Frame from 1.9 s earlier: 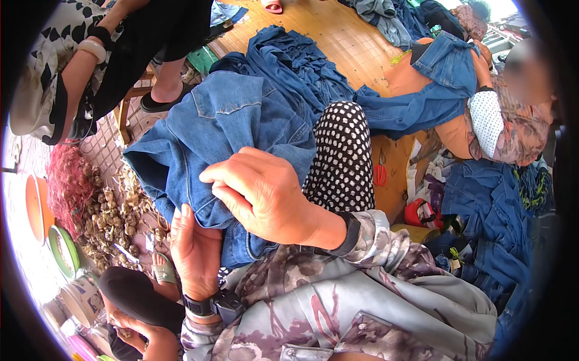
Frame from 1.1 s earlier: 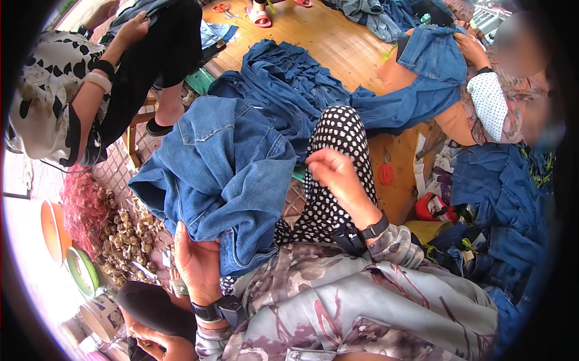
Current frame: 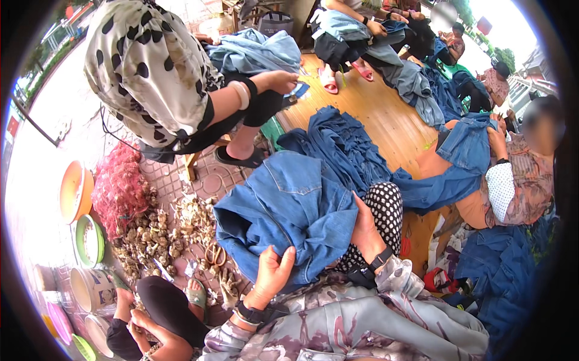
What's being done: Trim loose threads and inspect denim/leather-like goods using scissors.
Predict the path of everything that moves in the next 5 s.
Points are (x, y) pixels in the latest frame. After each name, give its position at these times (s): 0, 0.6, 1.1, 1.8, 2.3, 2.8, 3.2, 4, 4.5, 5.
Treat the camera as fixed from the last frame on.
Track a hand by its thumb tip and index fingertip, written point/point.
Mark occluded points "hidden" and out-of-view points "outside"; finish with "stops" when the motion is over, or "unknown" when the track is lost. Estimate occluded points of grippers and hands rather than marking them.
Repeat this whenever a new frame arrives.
blue jeans with black inner waistband: (288, 212) (282, 208) (263, 226) (284, 236) (286, 231) (298, 218) (280, 224) (295, 242) (300, 247) (303, 246)
left hand: (294, 249)/(289, 258) (289, 244)/(281, 254) (304, 256)/(300, 240) (298, 224)/(265, 200) (302, 232)/(279, 214) (317, 232)/(301, 218) (338, 227)/(333, 205) (293, 225)/(282, 194) (301, 213)/(297, 200) (295, 199)/(305, 171)
right hand: (352, 191)/(328, 193) (330, 193)/(328, 172) (299, 270)/(275, 246) (345, 262)/(316, 239) (344, 229)/(327, 221) (356, 201)/(354, 176) (338, 261)/(313, 259) (357, 247)/(348, 235) (360, 246)/(356, 215) (351, 273)/(347, 226)

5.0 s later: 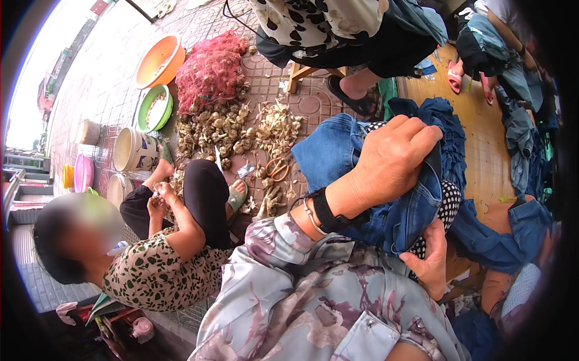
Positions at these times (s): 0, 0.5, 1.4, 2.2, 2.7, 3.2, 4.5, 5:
blue jeans with black inner waistband: (385, 203) (399, 208) (406, 205) (395, 203) (427, 215) (417, 204) (414, 194) (401, 195)
left hand: (409, 155)/(436, 134) (431, 140)/(448, 117) (361, 193)/(377, 168) (354, 195)/(363, 176) (372, 153)/(362, 146) (356, 214)/(371, 196) (343, 188)/(339, 157) (318, 155)/(319, 139)
right hand: (403, 257)/(423, 213) (407, 247)/(419, 226) (485, 231)/(489, 223) (433, 251)/(441, 238) (500, 267)/(506, 260) (497, 251)/(501, 244) (483, 217)/(484, 212) (458, 224)/(463, 218)

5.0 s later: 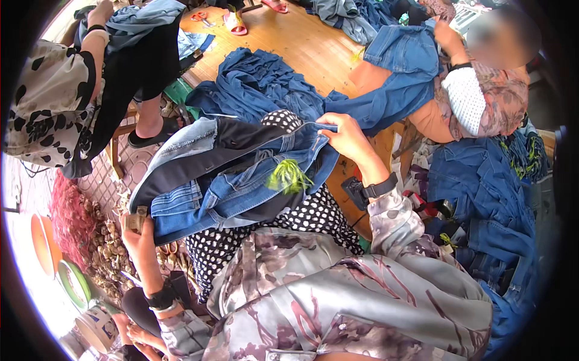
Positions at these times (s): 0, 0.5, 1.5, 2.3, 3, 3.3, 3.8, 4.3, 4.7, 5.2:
blue jeans with black inner waistband: (231, 176) (244, 170) (224, 186) (223, 178) (219, 184) (222, 177) (234, 181) (243, 183) (245, 179) (231, 185)
left hand: (146, 220)/(136, 208) (201, 231)/(197, 200) (201, 197)/(219, 190) (203, 195)/(211, 191) (206, 199)/(202, 183) (203, 199)/(205, 191) (197, 198)/(201, 198) (172, 192)/(189, 196) (179, 186)/(192, 191) (168, 195)/(178, 198)
right hand: (321, 130)/(319, 122) (338, 138)/(334, 111) (243, 174)/(232, 167) (221, 196)/(208, 182) (228, 181)/(218, 162) (222, 194)/(208, 174) (304, 141)/(302, 118) (395, 209)/(397, 206) (355, 252)/(355, 252) (341, 255)/(341, 258)

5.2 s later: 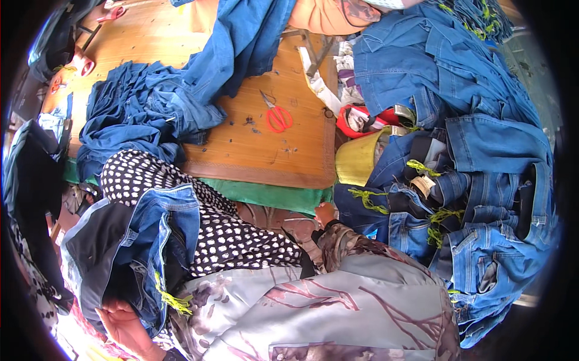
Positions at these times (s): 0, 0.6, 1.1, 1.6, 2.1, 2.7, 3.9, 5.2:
blue jeans with black inner waistband: (131, 257) (131, 259) (128, 264) (103, 291) (96, 291) (98, 291) (103, 281) (108, 285)
red thread snips: hidden (313, 218) (311, 194) (133, 281) (115, 305) (111, 309) (91, 253) (154, 311)
left hand: (98, 310)/(104, 307) (98, 310)/(103, 306) (104, 310)/(109, 316) (106, 312)/(105, 307) (106, 310)/(104, 305) (105, 308)/(107, 310) (101, 314)/(103, 319) (127, 303)/(125, 296)
right hand: (315, 207)/(317, 209) (310, 206)/(315, 205) (307, 194)/(308, 191) (143, 290)/(120, 270) (126, 304)/(102, 299) (119, 308)/(104, 305) (105, 277)/(76, 238) (156, 332)/(134, 285)

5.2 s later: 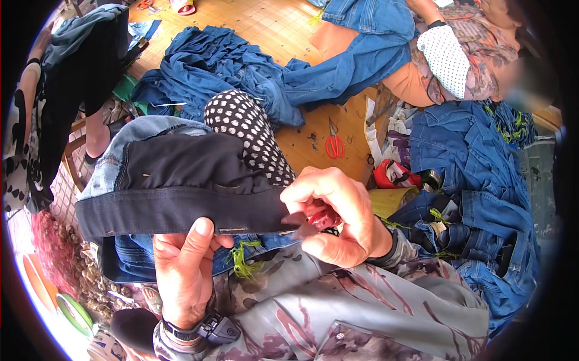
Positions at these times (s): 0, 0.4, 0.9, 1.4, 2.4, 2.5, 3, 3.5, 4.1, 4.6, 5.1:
blue jeans with black inner waistband: (185, 194) (174, 198) (173, 197) (173, 197) (175, 198) (175, 198) (178, 197) (178, 197) (177, 198) (179, 196) (147, 192)
red thread snips: (315, 220) (256, 233) (247, 229) (246, 230) (255, 218) (259, 210) (255, 228) (263, 218) (246, 229) (310, 184) (219, 278)
left hand: (202, 225)/(201, 216) (199, 221)/(209, 227) (197, 220)/(212, 233) (198, 221)/(215, 231) (195, 224)/(205, 221) (193, 223)/(202, 219) (188, 224)/(198, 228) (187, 222)/(202, 235) (192, 225)/(204, 222) (146, 214)/(147, 181) (81, 177)/(94, 148)
right hand: (297, 247)/(286, 194) (263, 243)/(248, 215) (258, 235)/(255, 217) (255, 235)/(254, 223) (253, 232)/(241, 215) (258, 229)/(242, 208) (265, 236)/(246, 217) (264, 232)/(250, 216) (259, 237)/(244, 215) (295, 248)/(276, 162) (220, 263)/(200, 251)

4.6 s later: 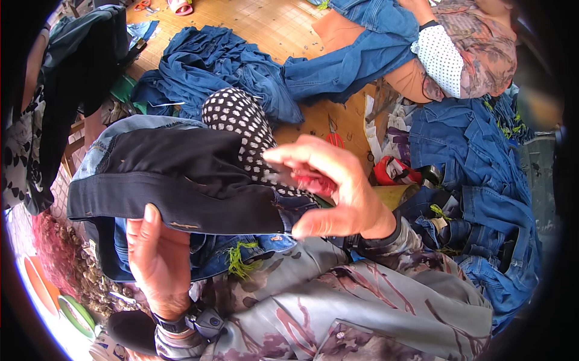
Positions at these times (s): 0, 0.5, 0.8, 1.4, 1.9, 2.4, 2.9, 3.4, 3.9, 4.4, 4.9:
blue jeans with black inner waistband: (176, 194) (145, 190) (136, 194) (133, 181) (130, 188) (126, 188) (123, 189) (122, 191) (124, 196) (140, 190) (147, 202)
red thread snips: (306, 179) (217, 275) (195, 273) (163, 268) (169, 268) (153, 249) (139, 238) (138, 240) (157, 183) (220, 172) (184, 136)
left hand: (144, 212)/(144, 179) (80, 177)/(92, 148) (76, 170)/(88, 151) (84, 196)/(91, 182) (130, 237)/(126, 239) (143, 245)/(133, 244) (144, 248)/(129, 243) (145, 249)/(131, 244) (132, 254)/(121, 239) (107, 265)/(99, 241) (120, 294)/(106, 259)
right hand: (291, 243)/(272, 157) (218, 260)/(198, 248) (177, 265)/(155, 257) (168, 251)/(144, 243) (178, 253)/(147, 245) (157, 268)/(131, 234) (150, 242)/(135, 224) (151, 242)/(141, 228) (151, 200)/(146, 163) (198, 186)/(194, 161) (165, 147)/(170, 141)

